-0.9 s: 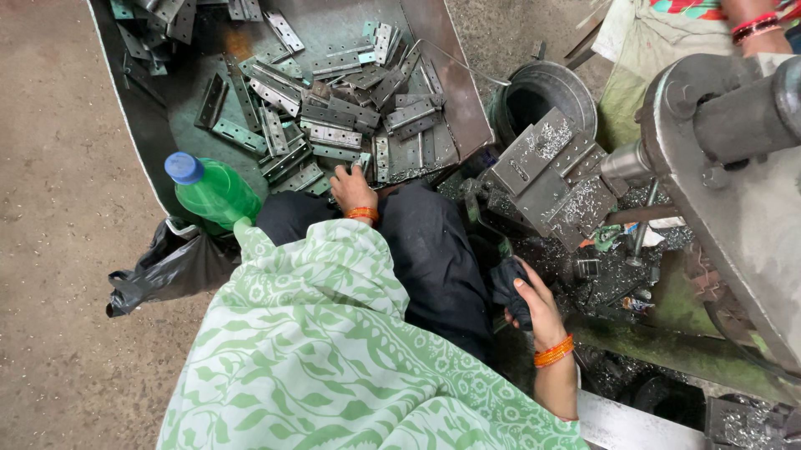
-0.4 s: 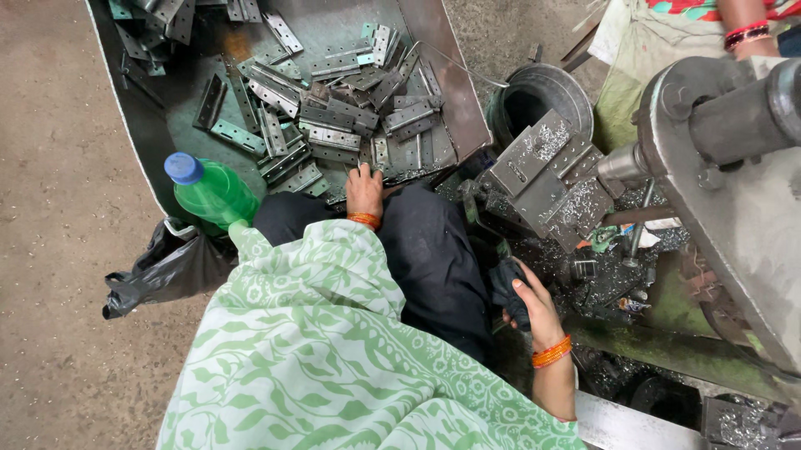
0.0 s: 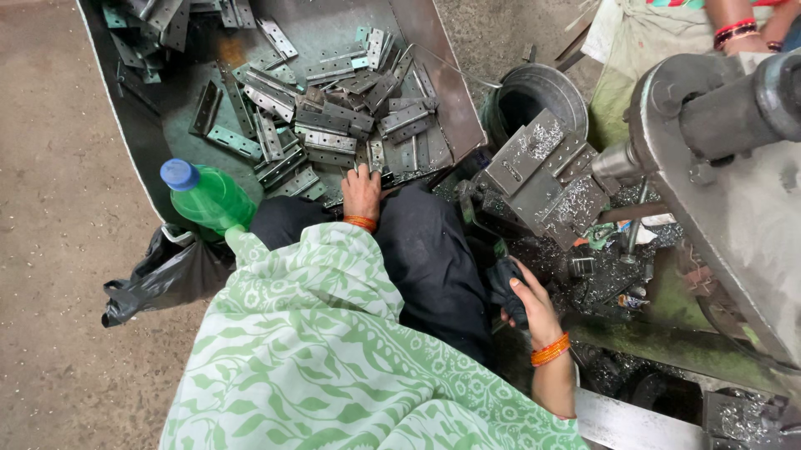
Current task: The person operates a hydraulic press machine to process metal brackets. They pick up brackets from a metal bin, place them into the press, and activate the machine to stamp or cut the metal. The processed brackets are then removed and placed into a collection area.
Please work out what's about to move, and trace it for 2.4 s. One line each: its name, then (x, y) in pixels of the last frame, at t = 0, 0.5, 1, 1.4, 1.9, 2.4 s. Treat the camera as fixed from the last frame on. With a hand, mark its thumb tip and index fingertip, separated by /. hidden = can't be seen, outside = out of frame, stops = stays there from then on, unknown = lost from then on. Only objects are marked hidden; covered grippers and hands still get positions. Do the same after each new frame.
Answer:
small metal hinge bracket: (362, 162) (439, 121) (535, 201) (530, 186) (529, 180) (536, 174)
dark cloth rag: (504, 285) (499, 279) (502, 283) (499, 281) (474, 294) (485, 290)
left hand: (373, 184)/(373, 178) (433, 151)/(437, 123) (510, 239)/(525, 217) (511, 209)/(520, 201) (518, 201)/(522, 189) (523, 195)/(527, 187)
right hand: (514, 282)/(508, 259) (507, 278)/(504, 259) (506, 281)/(511, 263) (503, 283)/(509, 262) (471, 303)/(491, 291) (481, 300)/(496, 291)

